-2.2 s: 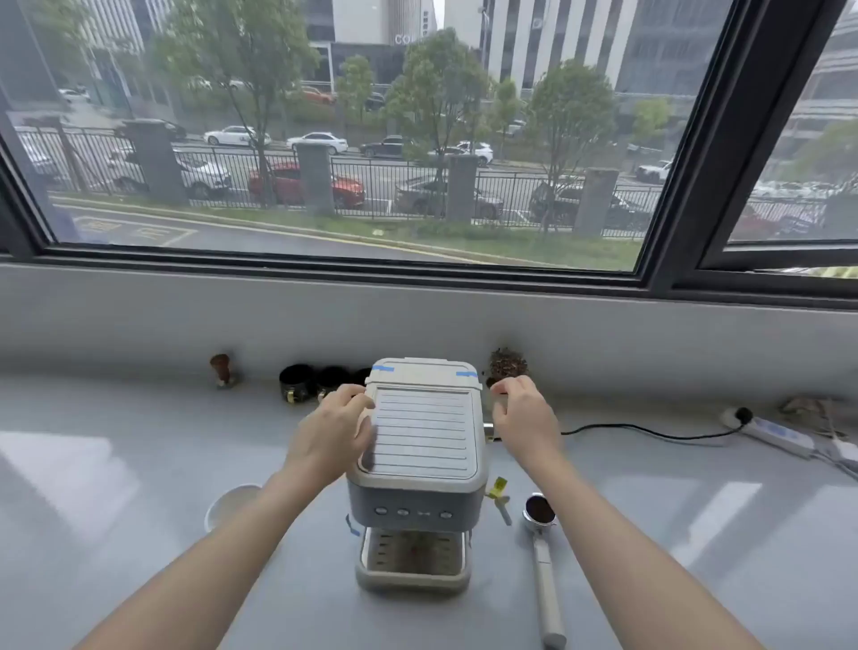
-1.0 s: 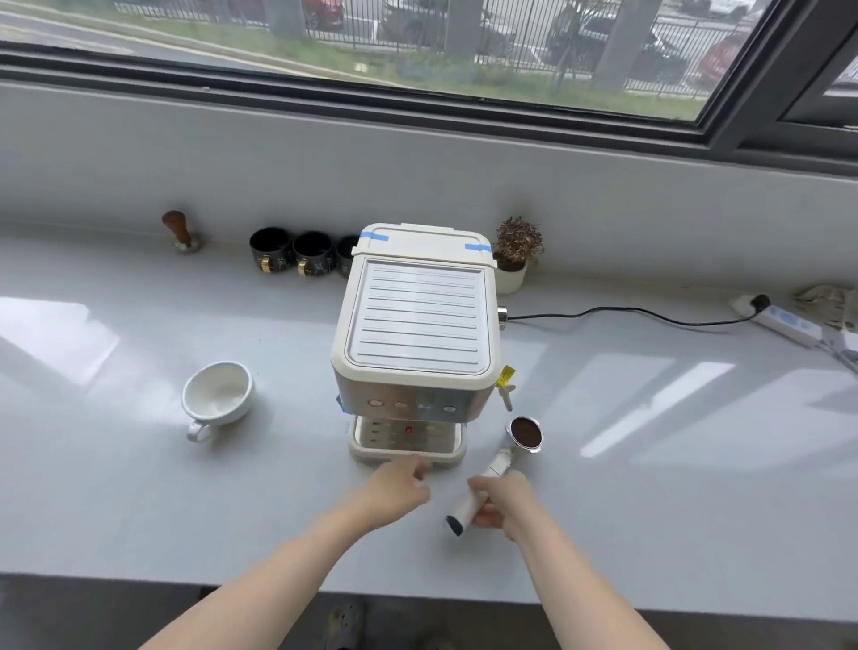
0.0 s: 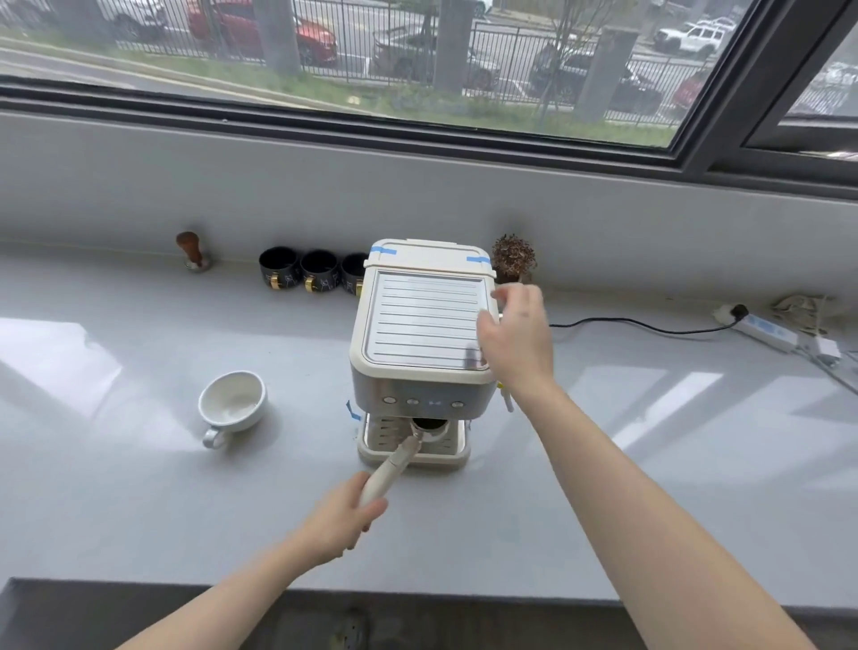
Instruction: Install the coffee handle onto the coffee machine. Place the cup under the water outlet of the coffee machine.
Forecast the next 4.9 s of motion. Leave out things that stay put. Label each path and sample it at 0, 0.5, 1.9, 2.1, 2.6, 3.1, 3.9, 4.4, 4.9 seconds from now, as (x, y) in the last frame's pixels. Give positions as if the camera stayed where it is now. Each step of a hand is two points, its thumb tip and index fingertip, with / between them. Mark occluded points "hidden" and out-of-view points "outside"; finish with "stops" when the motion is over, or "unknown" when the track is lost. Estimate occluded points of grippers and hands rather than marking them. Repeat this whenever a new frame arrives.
portafilter with cream handle: (394, 464) (376, 450) (358, 432) (348, 420) (352, 426) (360, 426) stops
left hand: (384, 502)/(376, 503) (366, 477)/(349, 484) (352, 453)/(352, 450) (347, 439)/(344, 437) (350, 449)/(347, 450) (362, 447)/(361, 445) (358, 441)/(357, 437) (359, 440)/(362, 429) (356, 433)/(353, 434)
right hand: (490, 308)/(496, 293) (455, 296)/(472, 274) (439, 299)/(448, 274) (440, 298)/(451, 273) (469, 296)/(485, 277) (478, 295)/(488, 279) stops

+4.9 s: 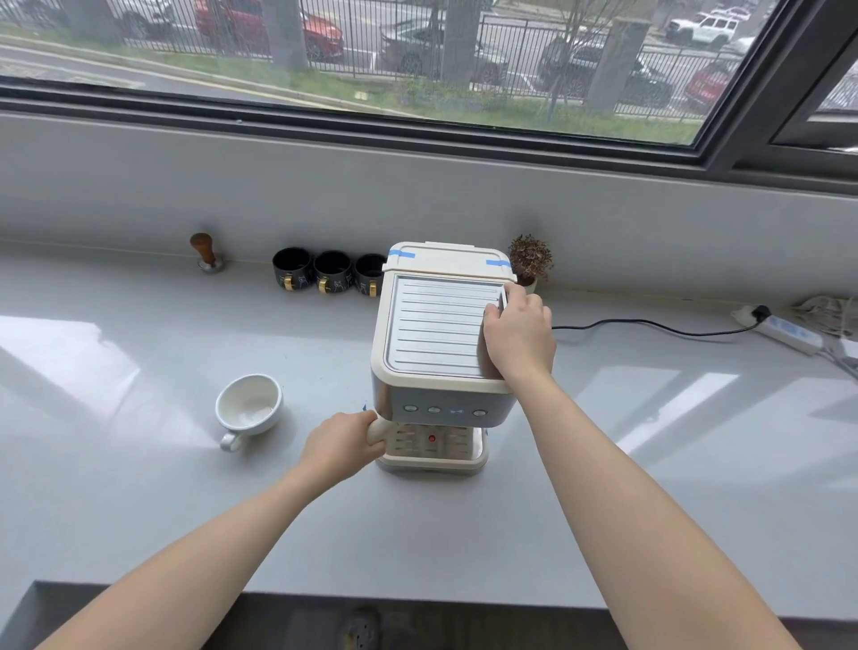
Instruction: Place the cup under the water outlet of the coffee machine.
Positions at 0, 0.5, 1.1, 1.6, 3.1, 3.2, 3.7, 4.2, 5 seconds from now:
portafilter with cream handle: (379, 428) (374, 424) (370, 415) (404, 442) (435, 448) (435, 454) (432, 464) stops
white cup: (249, 407) (249, 407) (249, 407) (249, 407) (249, 407) (249, 407) (248, 405) (265, 402) (424, 442)
left hand: (376, 439)/(372, 440) (380, 433)/(367, 441) (378, 429)/(363, 433) (402, 458)/(394, 473) (448, 468)/(445, 483) (444, 460)/(444, 481) (226, 438)/(222, 443) (255, 435)/(267, 440) (399, 452)/(406, 468)

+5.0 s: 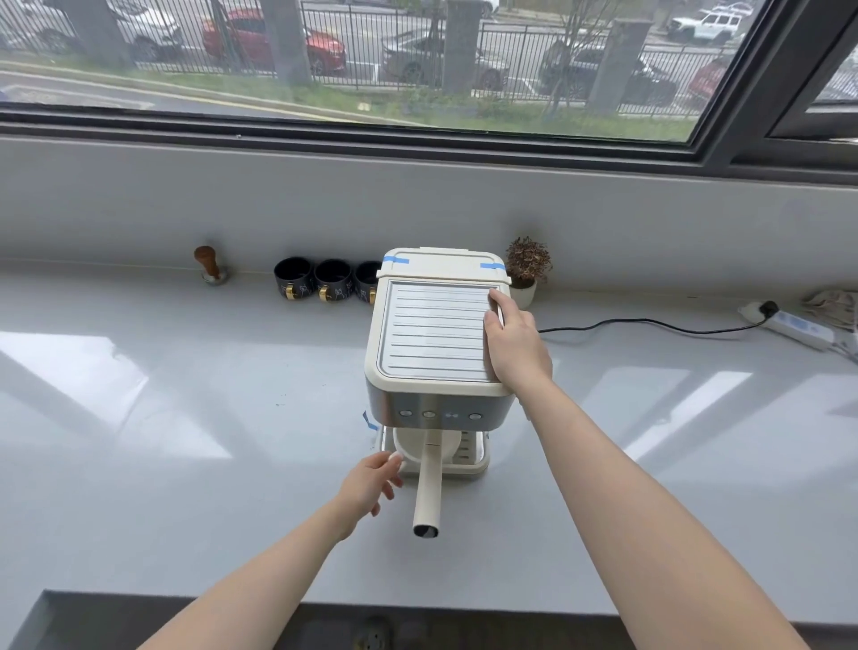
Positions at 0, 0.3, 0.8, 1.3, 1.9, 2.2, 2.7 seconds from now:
left hand: (397, 457)/(405, 473) (402, 441)/(407, 456) (371, 392)/(361, 354) (411, 430)/(394, 366) stops
right hand: (496, 307)/(493, 289) (498, 307)/(494, 289) (498, 333)/(492, 317) (447, 412)/(490, 366) (447, 411)/(489, 370) (451, 413)/(492, 368) (480, 400)/(506, 360)

